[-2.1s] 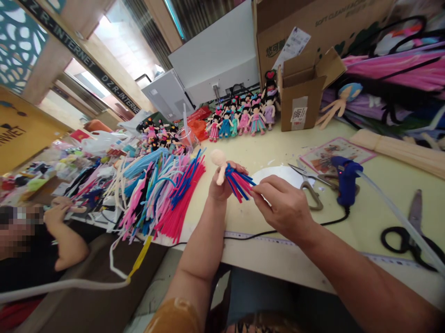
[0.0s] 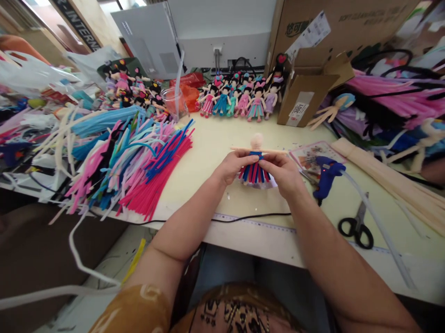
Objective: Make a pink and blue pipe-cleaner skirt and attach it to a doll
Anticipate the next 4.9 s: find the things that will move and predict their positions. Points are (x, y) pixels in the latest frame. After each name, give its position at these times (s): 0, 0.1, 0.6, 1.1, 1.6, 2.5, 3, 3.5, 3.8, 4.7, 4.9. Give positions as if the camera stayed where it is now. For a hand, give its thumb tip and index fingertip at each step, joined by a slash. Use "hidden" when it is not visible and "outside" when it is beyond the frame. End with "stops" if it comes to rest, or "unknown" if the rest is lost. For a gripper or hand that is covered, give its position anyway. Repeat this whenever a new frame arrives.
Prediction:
doll with pink and blue pipe-cleaner skirt: (255, 163) (256, 163) (259, 162) (265, 163) (282, 151) (284, 150) (283, 150) (290, 149) (287, 150) stops
left hand: (260, 158)/(260, 156) (261, 159)/(261, 156) (261, 158)/(265, 157) (259, 153)/(257, 153) (257, 153)/(255, 165) (261, 155)/(256, 162) (257, 154)/(250, 160) (258, 148)/(257, 162) (263, 155)/(255, 164) (259, 148)/(257, 163) (261, 151)/(257, 164)
right hand: (259, 162)/(261, 158) (259, 162)/(260, 158) (259, 162)/(260, 159) (265, 158)/(263, 155) (283, 147)/(282, 147) (286, 147)/(284, 144) (281, 151)/(284, 147) (290, 146)/(290, 142) (289, 148)/(288, 143) stops

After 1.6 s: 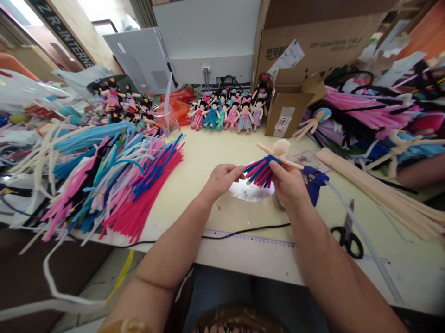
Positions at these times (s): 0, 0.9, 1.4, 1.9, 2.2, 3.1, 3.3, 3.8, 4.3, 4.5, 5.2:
left hand: (246, 167)/(244, 179) (249, 170)/(246, 176) (246, 168)/(239, 174) (246, 162)/(246, 175) (251, 169)/(245, 177) (247, 163)/(246, 176) (249, 165)/(247, 178) (244, 162)/(244, 174) (244, 166)/(241, 170) (252, 173)/(248, 177) (256, 181)/(250, 181)

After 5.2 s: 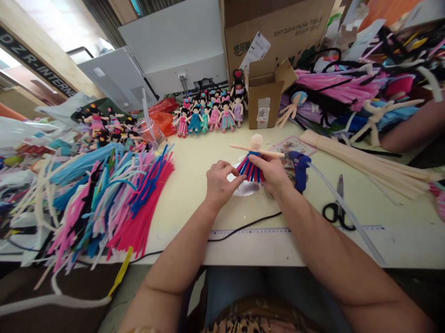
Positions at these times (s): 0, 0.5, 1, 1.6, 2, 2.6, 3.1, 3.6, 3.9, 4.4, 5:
doll with pink and blue pipe-cleaner skirt: (253, 161) (255, 161) (254, 162) (255, 161) (256, 162) (237, 174) stops
left hand: (244, 176)/(238, 177) (245, 177)/(242, 172) (246, 180)/(245, 173) (243, 178)/(240, 178) (242, 178)/(240, 178) (237, 169)/(236, 165) (237, 172)/(236, 168) (237, 171)/(233, 169) (236, 170)/(235, 167) (235, 169)/(235, 164) (237, 170)/(238, 164)
right hand: (249, 156)/(250, 157) (251, 154)/(253, 156) (250, 155)/(251, 158) (250, 154)/(250, 157) (250, 155)/(252, 157) (237, 165)/(234, 168) (239, 168)/(236, 165) stops

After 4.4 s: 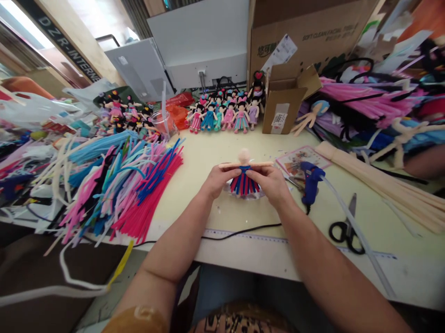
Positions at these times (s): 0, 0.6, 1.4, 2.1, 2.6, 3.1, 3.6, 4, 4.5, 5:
doll with pink and blue pipe-cleaner skirt: (245, 175) (245, 175) (246, 172) (249, 171) (252, 166) (250, 170) (251, 171) (249, 170) (250, 172) (251, 168)
left hand: (244, 172)/(245, 166) (247, 173)/(248, 167) (250, 167)/(249, 163) (252, 168)/(252, 163) (243, 159)/(245, 161) (252, 167)/(251, 162) stops
right hand: (246, 172)/(244, 168) (246, 173)/(245, 169) (247, 168)/(244, 163) (251, 166)/(250, 163) (253, 164)/(250, 160) (251, 167)/(248, 164) (251, 166)/(249, 164) (251, 165)/(248, 163) (250, 167)/(247, 165) (256, 161)/(251, 163)

